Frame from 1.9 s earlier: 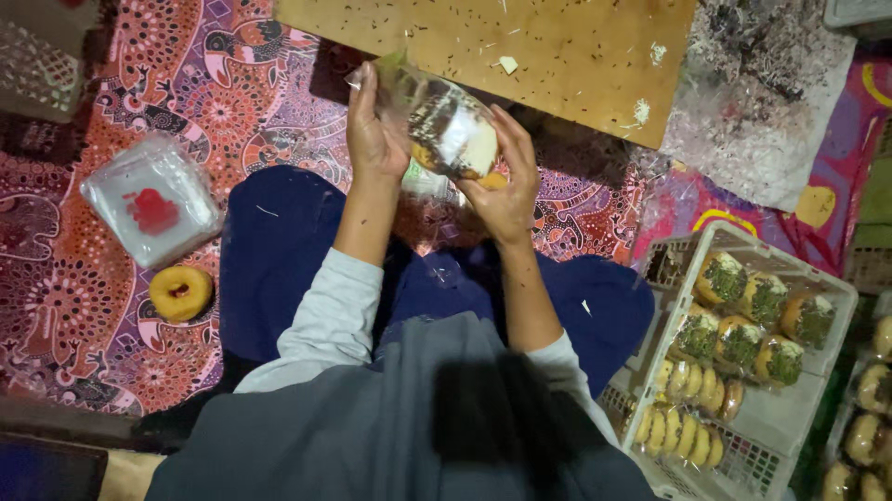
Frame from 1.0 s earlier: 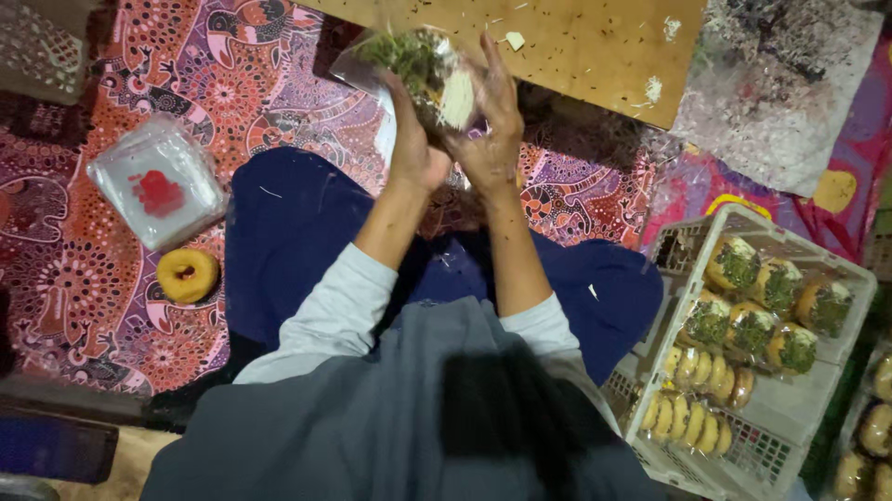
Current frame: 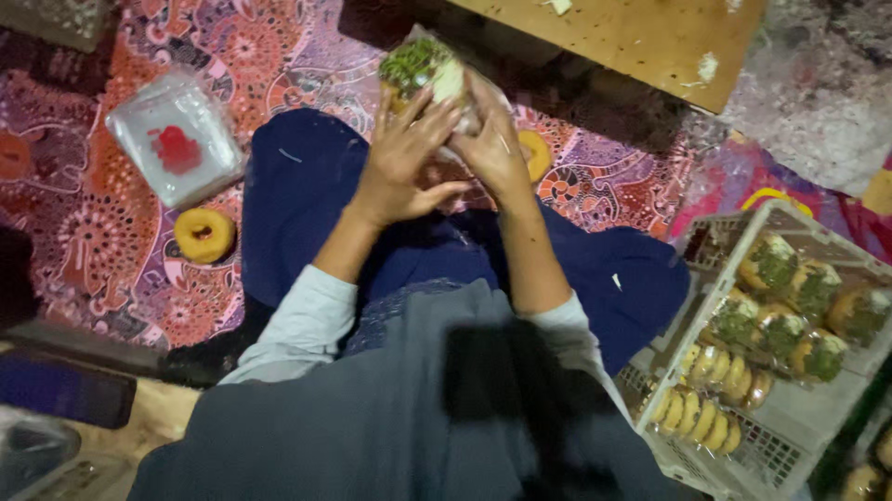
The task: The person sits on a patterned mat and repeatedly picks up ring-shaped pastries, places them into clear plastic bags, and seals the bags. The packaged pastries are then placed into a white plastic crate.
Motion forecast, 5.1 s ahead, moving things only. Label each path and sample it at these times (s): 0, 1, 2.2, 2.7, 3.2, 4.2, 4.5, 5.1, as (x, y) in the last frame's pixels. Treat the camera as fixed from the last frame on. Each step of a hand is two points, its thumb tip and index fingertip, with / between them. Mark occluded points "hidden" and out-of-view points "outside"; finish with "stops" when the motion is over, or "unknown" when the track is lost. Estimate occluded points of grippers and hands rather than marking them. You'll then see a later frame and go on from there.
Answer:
topped ring pastry: (424, 79) (308, 221) (286, 188) (322, 201) (363, 188) (503, 123) (502, 116) (599, 130)
clear bag with green print: (424, 74) (306, 207) (296, 187) (329, 201) (364, 189) (503, 134) (501, 127) (582, 128)
bagged ring pastry: (528, 154) (528, 154) (528, 154) (528, 154) (528, 154) (510, 176) (510, 169) (581, 155)
bagged ring pastry: hidden (491, 159) (491, 159) (491, 159) (491, 159) hidden hidden (587, 165)
left hand: (458, 181)/(449, 125) (289, 196)/(289, 186) (256, 194)/(262, 203) (300, 218)/(298, 239) (342, 206)/(335, 224) (487, 129)/(498, 126) (483, 125)/(491, 117) (586, 177)/(567, 121)
right hand: (443, 121)/(459, 63) (300, 192)/(270, 167) (331, 161)/(352, 177) (390, 184)/(395, 185) (399, 182)/(401, 173) (575, 154)/(571, 149) (577, 161)/(583, 147) (656, 188)/(630, 181)

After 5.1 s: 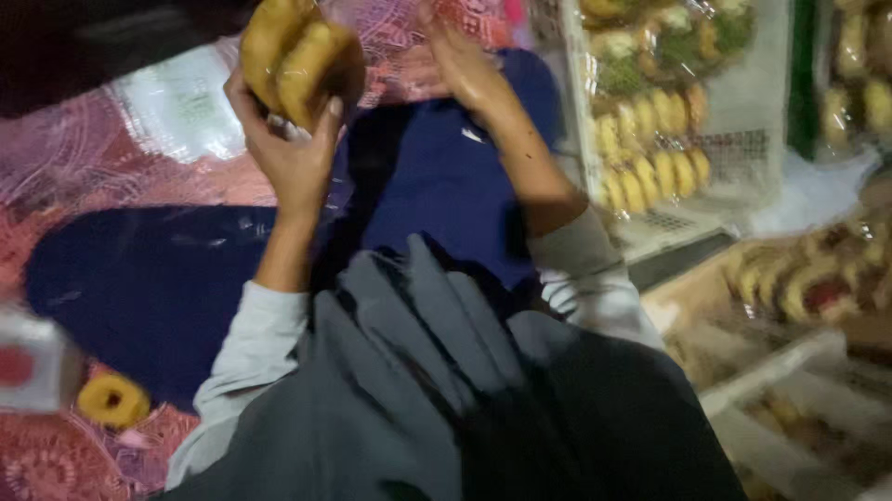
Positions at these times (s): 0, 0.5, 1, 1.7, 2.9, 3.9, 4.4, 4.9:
topped ring pastry: (276, 49) (291, 113) (327, 105) (701, 82) (679, 114) stops
bagged ring pastry: (318, 72) (658, 134) (681, 117) (630, 124) stops
bagged ring pastry: (346, 70) (493, 112) (604, 144) stops
clear bag with green print: hidden hidden hidden hidden (236, 102) (145, 69) (180, 103) (145, 110)
left hand: (333, 97)/(257, 57) (370, 125)/(331, 38) (314, 97)/(309, 60) (518, 120)/(530, 131) (244, 120)/(232, 107) (200, 102)/(96, 59) (149, 100)/(128, 79) (110, 94)/(101, 86)
right hand: (439, 25)/(425, 33) (685, 143)/(669, 125) (683, 137)/(682, 123) (662, 94)/(724, 73) (232, 82)/(225, 79) (163, 53)/(147, 20) (165, 64)/(164, 57) (149, 108)/(135, 99)

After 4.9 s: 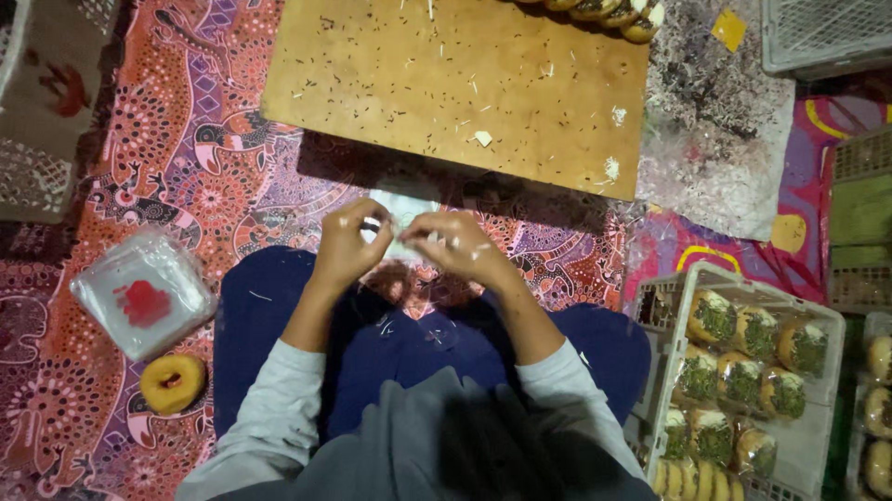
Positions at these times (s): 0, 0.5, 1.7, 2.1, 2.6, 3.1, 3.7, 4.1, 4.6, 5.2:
clear bag with green print: (399, 239) (387, 165) (228, 76) (265, 84) (306, 96) (363, 150) (349, 228) (293, 341) (283, 366) (293, 311)
topped ring pastry: hidden hidden outside (286, 93) (315, 107) (372, 156) (350, 232) (292, 349) (289, 375) (291, 318)
left hand: (385, 220)/(384, 215) (419, 216)/(418, 206) (172, 56)/(191, 49) (205, 72)/(219, 52) (360, 156)/(300, 129) (370, 202)/(335, 194) (397, 299)/(373, 259) (257, 325)/(272, 318) (266, 347)/(268, 333) (280, 349)/(274, 337)
right hand: (407, 242)/(403, 234) (414, 192)/(411, 147) outside (301, 142)/(309, 72) (322, 151)/(345, 85) (379, 195)/(398, 135) (373, 258)/(374, 208) (292, 341)/(297, 332) (263, 352)/(230, 329) (331, 346)/(327, 303)

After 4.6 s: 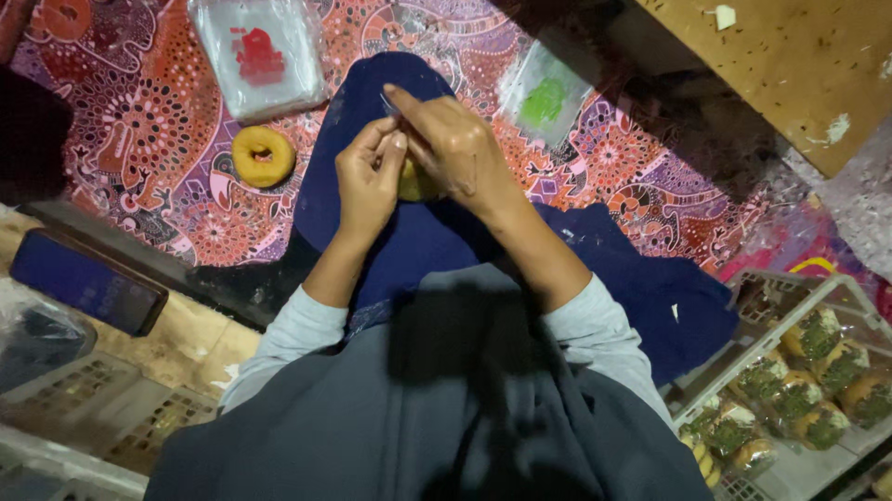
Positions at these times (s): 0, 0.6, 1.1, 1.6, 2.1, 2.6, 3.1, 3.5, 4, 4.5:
clear bag with green print: (414, 164) (447, 107) (425, 152) (448, 133) (465, 159) (466, 165) (442, 163) (443, 160) (421, 133) (509, 121)
topped ring pastry: (415, 177) (441, 114) (424, 162) (446, 135) (462, 159) (466, 165) (438, 162) (441, 160) (421, 133) (510, 121)
left hand: (399, 136)/(404, 122) (432, 144)/(429, 127) (365, 124)/(390, 123) (397, 119)/(411, 118) (432, 151)/(442, 140) (440, 157)/(449, 147) (412, 138)/(429, 140) (406, 134)/(415, 132) (382, 129)/(378, 147) (472, 133)/(470, 133)
right hand: (406, 138)/(394, 91) (453, 170)/(461, 123) (453, 139)/(429, 136) (497, 105)/(465, 114) (476, 172)/(470, 155) (462, 175)/(463, 151) (460, 161)/(462, 150) (477, 161)/(463, 138) (459, 140)/(466, 152) (530, 126)/(541, 109)

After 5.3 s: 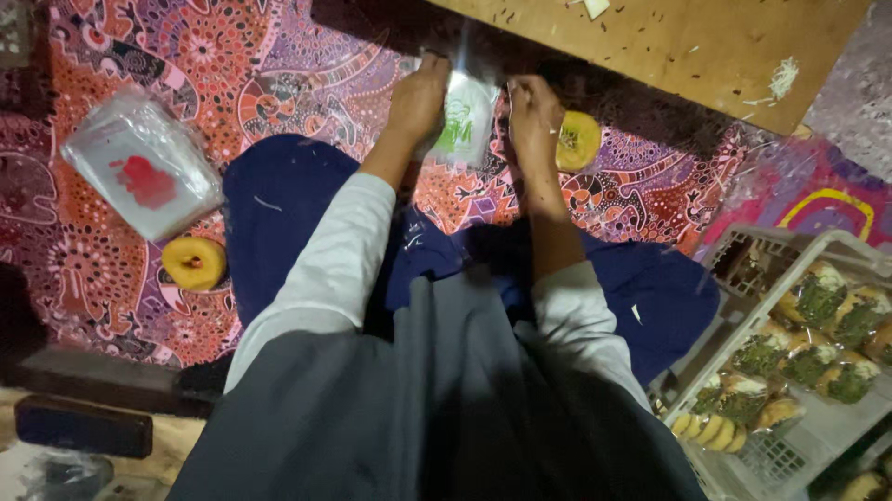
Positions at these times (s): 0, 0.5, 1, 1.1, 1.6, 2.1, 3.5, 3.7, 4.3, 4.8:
clear bag with green print: (460, 120) (454, 123) (461, 126) (459, 129) (455, 70) outside outside outside (413, 72) (373, 88)
topped ring pastry: hidden hidden hidden hidden hidden hidden (440, 35) (455, 9) (445, 80) (395, 94)
left hand: (436, 88)/(444, 70) (436, 110)/(427, 74) (415, 128)/(420, 121) (413, 128)/(411, 113) (449, 189)/(439, 161) outside (341, 47)/outside (404, 53)/outside (492, 240)/(346, 170) (441, 195)/(390, 179)
right hand: (516, 83)/(517, 86) (468, 118)/(466, 112) (629, 24)/(602, 39) (638, 42)/(617, 58) (431, 123)/(444, 49) outside (403, 120)/(497, 50) (452, 118)/(531, 49) (446, 133)/(499, 64) (416, 151)/(426, 91)

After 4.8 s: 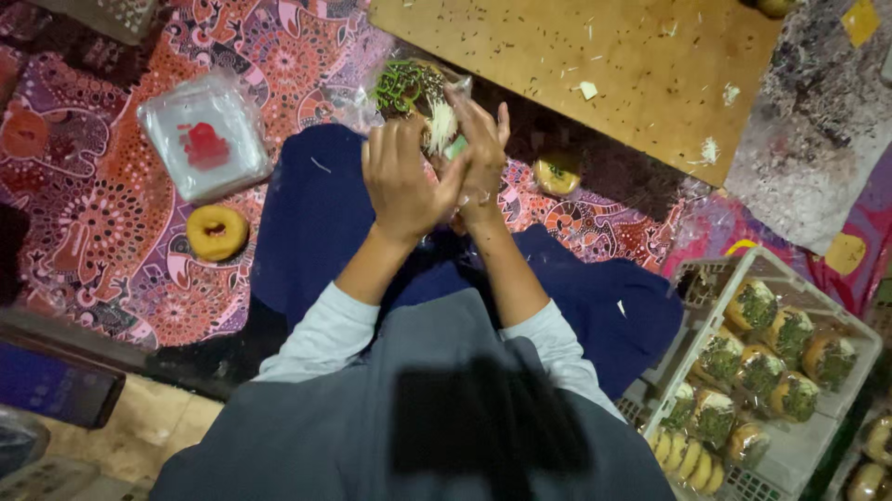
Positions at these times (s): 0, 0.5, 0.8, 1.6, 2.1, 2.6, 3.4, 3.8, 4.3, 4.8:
clear bag with green print: (408, 97) (399, 139) (378, 200) (336, 221) (335, 230) (319, 171) (435, 191) (492, 222) stops
topped ring pastry: (422, 104) (408, 139) (375, 202) (334, 232) (335, 236) (320, 172) (435, 191) (492, 222) stops
clear bag with green print: hidden hidden hidden hidden hidden hidden (456, 150) (462, 172) (467, 157) (477, 141)
left hand: (456, 151)/(425, 128) (435, 215)/(416, 161) (352, 213)/(351, 206) (295, 209)/(299, 201) (246, 196)/(286, 185) (265, 187)/(275, 196) (407, 200)/(406, 204) (453, 141)/(452, 135) (470, 152)/(467, 121) (456, 117)/(462, 114)
right hand: (434, 138)/(451, 93) (425, 167)/(434, 117) (383, 213)/(387, 182) (367, 162)/(360, 134) (357, 223)/(353, 195) (368, 154)/(373, 169) (491, 197)/(507, 179) (522, 196)/(529, 184) (477, 140)/(479, 146) (494, 126)/(497, 110)

